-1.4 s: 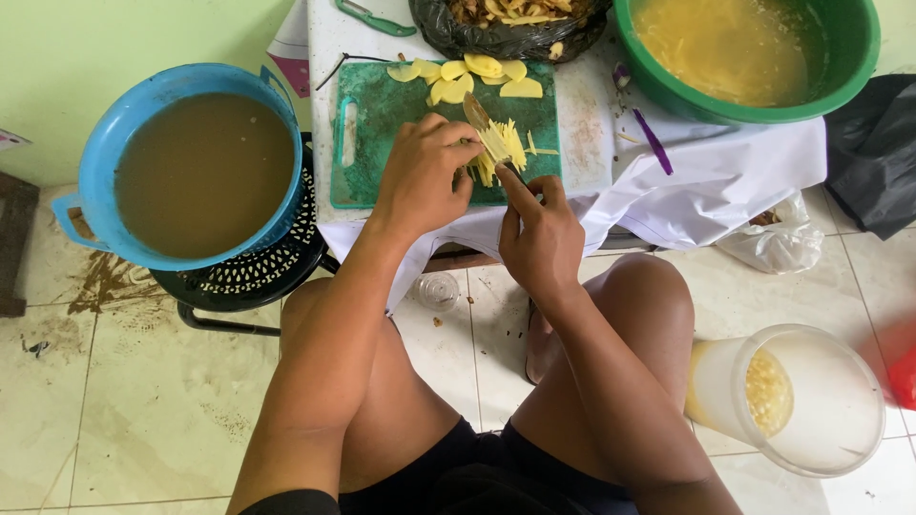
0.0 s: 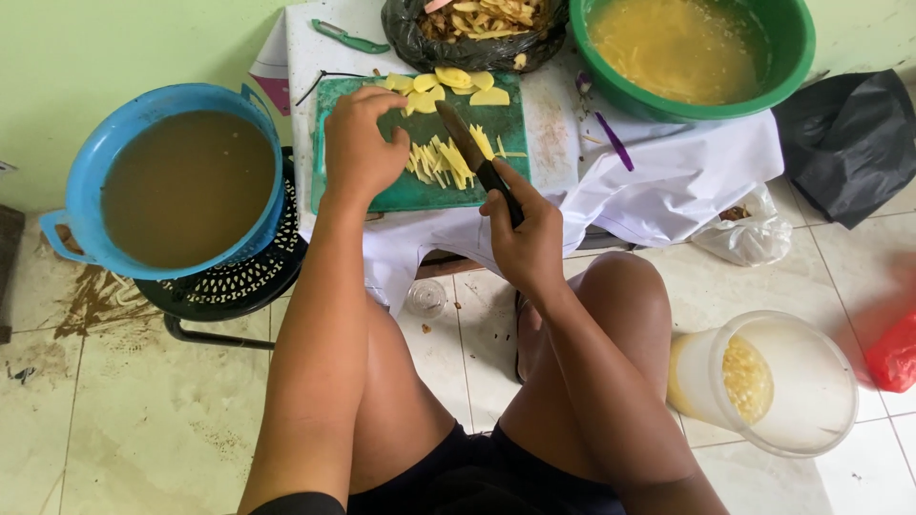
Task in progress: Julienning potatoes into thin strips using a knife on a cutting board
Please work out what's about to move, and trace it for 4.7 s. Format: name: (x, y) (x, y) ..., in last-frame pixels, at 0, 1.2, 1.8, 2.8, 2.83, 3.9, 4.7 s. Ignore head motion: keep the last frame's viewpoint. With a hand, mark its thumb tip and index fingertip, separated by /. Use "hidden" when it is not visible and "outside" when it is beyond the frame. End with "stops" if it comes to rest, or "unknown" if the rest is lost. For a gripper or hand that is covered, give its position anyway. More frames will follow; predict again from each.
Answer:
black-handled kitchen knife: (479, 162) (522, 140) (497, 148) (425, 201) (429, 200) (422, 197) (444, 178)
pile of julienned potato strips: (448, 159) (448, 159) (448, 159) (448, 159) (448, 159) (448, 159) (466, 154)
thick yellow potato slice: (425, 82) (423, 85) (371, 128) (355, 161) (354, 162) (376, 160) (385, 174)
left hand: (394, 135)/(405, 110) (416, 92)/(426, 74) (373, 131)/(382, 111) (352, 165)/(357, 154) (350, 166)/(356, 155) (361, 170)/(364, 155) (372, 171)/(380, 156)
right hand: (494, 199)/(499, 164) (540, 181)/(541, 147) (520, 185)/(518, 149) (449, 232)/(434, 201) (451, 230)/(437, 199) (440, 234)/(431, 197) (464, 229)/(451, 190)

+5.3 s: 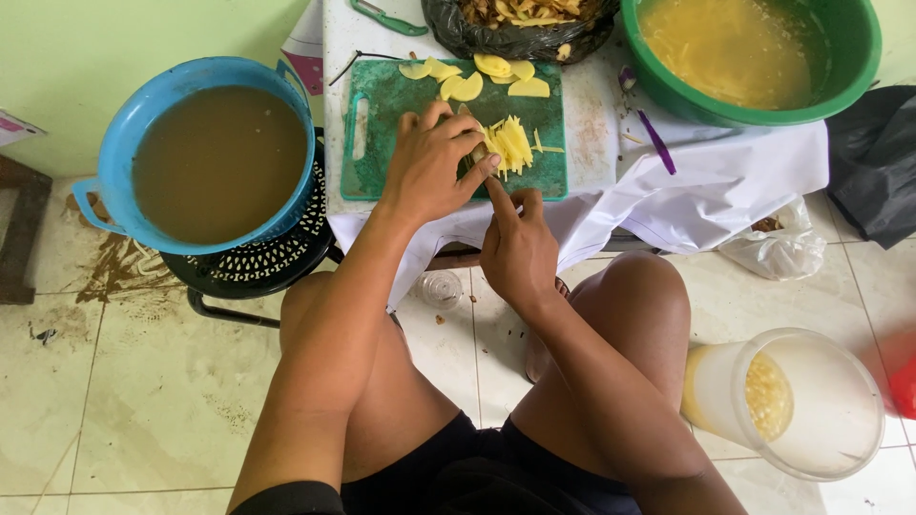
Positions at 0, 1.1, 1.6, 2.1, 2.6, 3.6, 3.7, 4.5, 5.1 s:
black-handled kitchen knife: (488, 169) (445, 182) (439, 189) (435, 190) (433, 172) (438, 184) (436, 184) (433, 169) (436, 178)
left hand: (497, 159)/(482, 142) (420, 170)/(424, 158) (419, 171)/(421, 165) stops
right hand: (502, 217)/(490, 183) (462, 235)/(453, 191) (453, 247)/(447, 196) (450, 252)/(442, 198) (447, 233)/(442, 180) (452, 248)/(448, 192) (451, 248)/(447, 192) (446, 232)/(446, 178) (450, 238)/(450, 189)

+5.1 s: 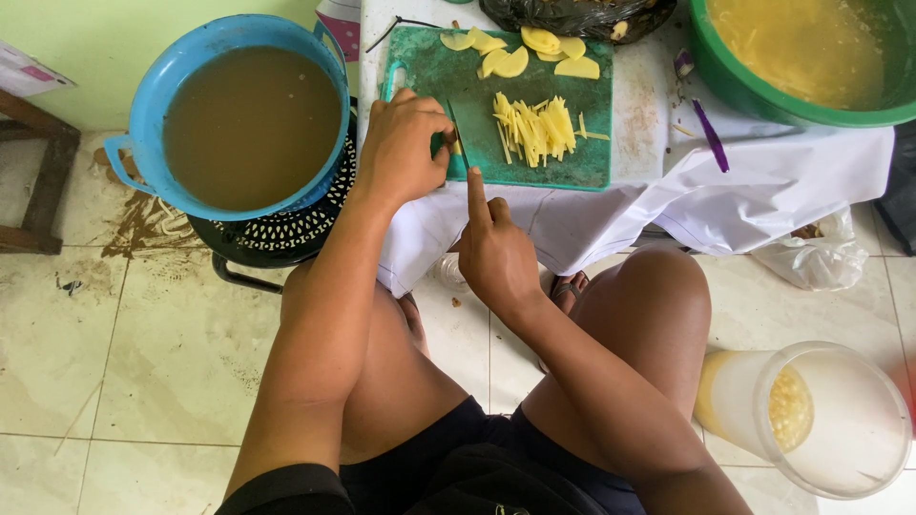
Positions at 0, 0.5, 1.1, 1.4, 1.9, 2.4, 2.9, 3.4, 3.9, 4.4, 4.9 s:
black-handled kitchen knife: (465, 160) (461, 162) (487, 143) (469, 163) (462, 164) (462, 160) (475, 155) (462, 162) (459, 148) (463, 162) (456, 156)
right hand: (475, 224)/(480, 173) (469, 230)/(475, 176) (494, 201)/(498, 147) (481, 226)/(479, 171) (472, 232)/(477, 177) (470, 229)/(475, 171) (483, 217)/(487, 163) (472, 231)/(475, 175) (472, 213)/(473, 155) (473, 225)/(474, 172) (465, 220)/(467, 166)

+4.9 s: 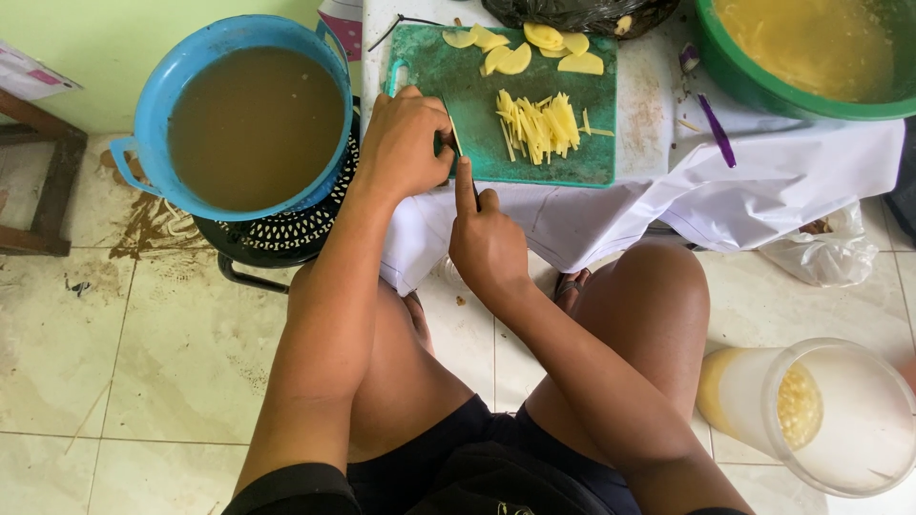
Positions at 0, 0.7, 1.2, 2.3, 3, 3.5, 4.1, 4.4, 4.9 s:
black-handled kitchen knife: (459, 152) (473, 144) (476, 151) (473, 136) (463, 148) (462, 140) (460, 156) (493, 148) (532, 131)
left hand: (440, 146)/(441, 151) (443, 148)/(446, 145) (437, 145)/(445, 144) (433, 136)/(444, 143) (423, 134)/(437, 141) (427, 137)/(444, 131) (404, 121)/(427, 120) (437, 141)/(458, 131) (486, 156)/(515, 134)
right hand: (468, 216)/(470, 161) (491, 205)/(486, 152) (491, 213)/(489, 160) (483, 196)/(484, 142) (478, 209)/(476, 156) (476, 202)/(475, 148) (480, 213)/(475, 162) (515, 198)/(504, 153) (548, 191)/(531, 147)

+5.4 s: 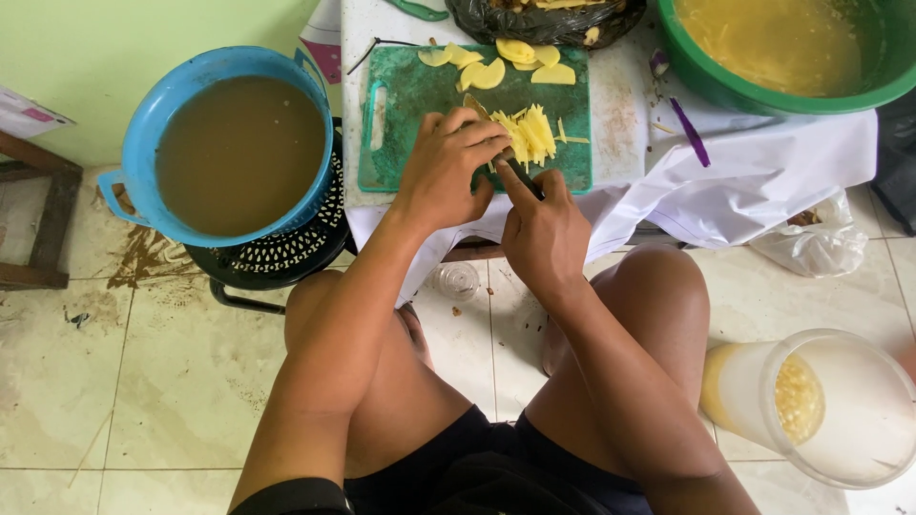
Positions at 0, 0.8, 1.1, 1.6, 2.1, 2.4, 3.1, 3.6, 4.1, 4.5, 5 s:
black-handled kitchen knife: (505, 154) (493, 161) (513, 159) (561, 126) (565, 128) (541, 140) (486, 173) (470, 170) (461, 175) (451, 157) (464, 163)
thin pale potato slice: (434, 57) (434, 57) (434, 57) (446, 48) (438, 41) (432, 36) (438, 153) stops
left hand: (481, 176)/(508, 149) (489, 169)/(500, 145) (450, 134)/(470, 100) (446, 70)/(447, 48) (442, 49)/(446, 42) (423, 37)/(433, 36) (431, 148)/(439, 156) (438, 158)/(438, 156) stops
right hand: (526, 200)/(499, 166) (519, 210)/(496, 171) (530, 203)/(520, 155) (581, 182)/(585, 135) (586, 181)/(587, 136) (560, 192)/(562, 145) (502, 213)/(497, 175) (490, 218)/(478, 178) (486, 223)/(470, 181) (473, 205)/(459, 161) (488, 213)/(473, 170)

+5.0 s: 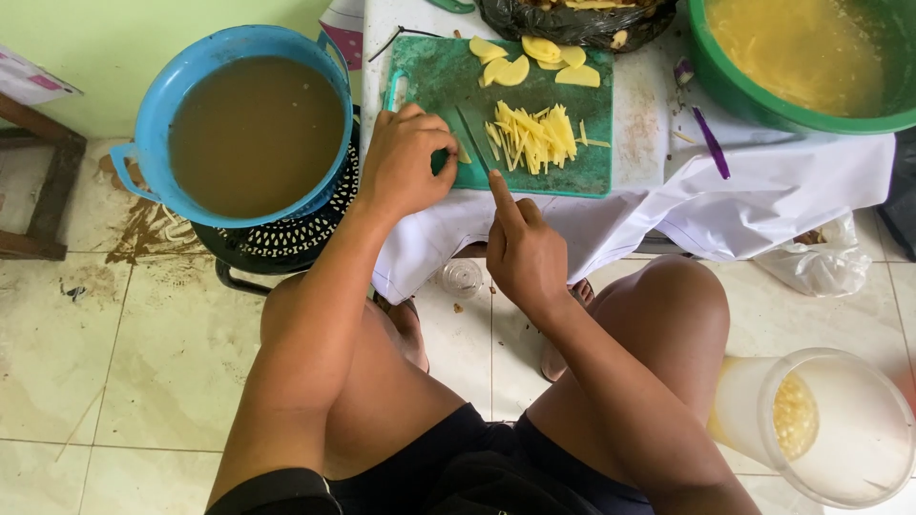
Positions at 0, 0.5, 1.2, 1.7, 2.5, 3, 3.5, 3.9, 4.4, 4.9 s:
black-handled kitchen knife: (484, 164) (476, 174) (486, 159) (471, 178) (478, 168) (465, 166) (478, 162) (479, 171) (536, 151) (599, 131)
left hand: (451, 157)/(453, 157) (454, 160)/(454, 153) (455, 159)/(455, 159) (451, 161)/(452, 162) (446, 160)/(445, 161) (449, 157)/(448, 156) (435, 138)/(436, 139) (436, 131)/(445, 122) (474, 94)/(480, 85) (470, 64)/(489, 33)
right hand: (505, 217)/(492, 172) (497, 227)/(483, 181) (501, 212)/(491, 164) (491, 231)/(477, 182) (497, 222)/(486, 175) (482, 220)/(478, 173) (498, 221)/(491, 172) (501, 224)/(492, 177) (550, 199)/(555, 154) (612, 188)/(617, 140)

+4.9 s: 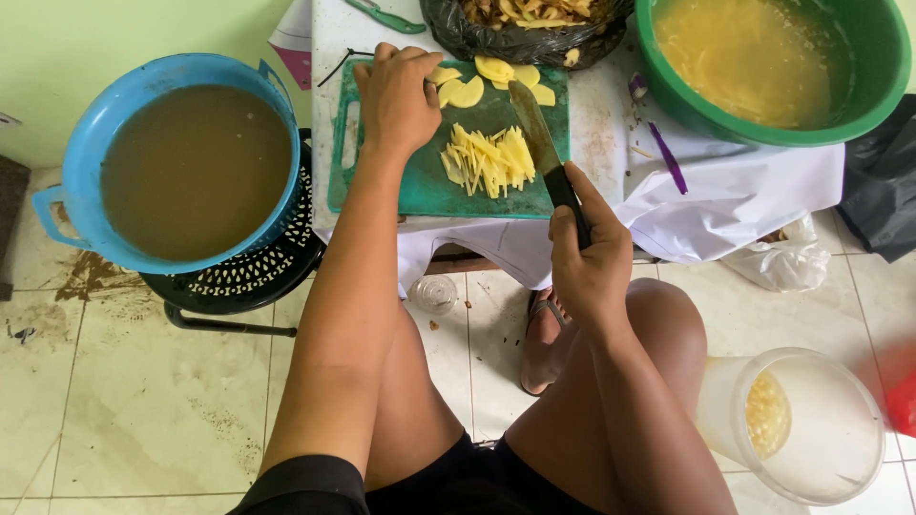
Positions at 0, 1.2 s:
black-handled kitchen knife: (548, 162) (450, 203)
yellow potato slice: (442, 74) (393, 175)
left hand: (422, 89)/(439, 58) (377, 179)/(386, 172)
right hand: (565, 218)/(567, 169) (474, 239)/(460, 199)

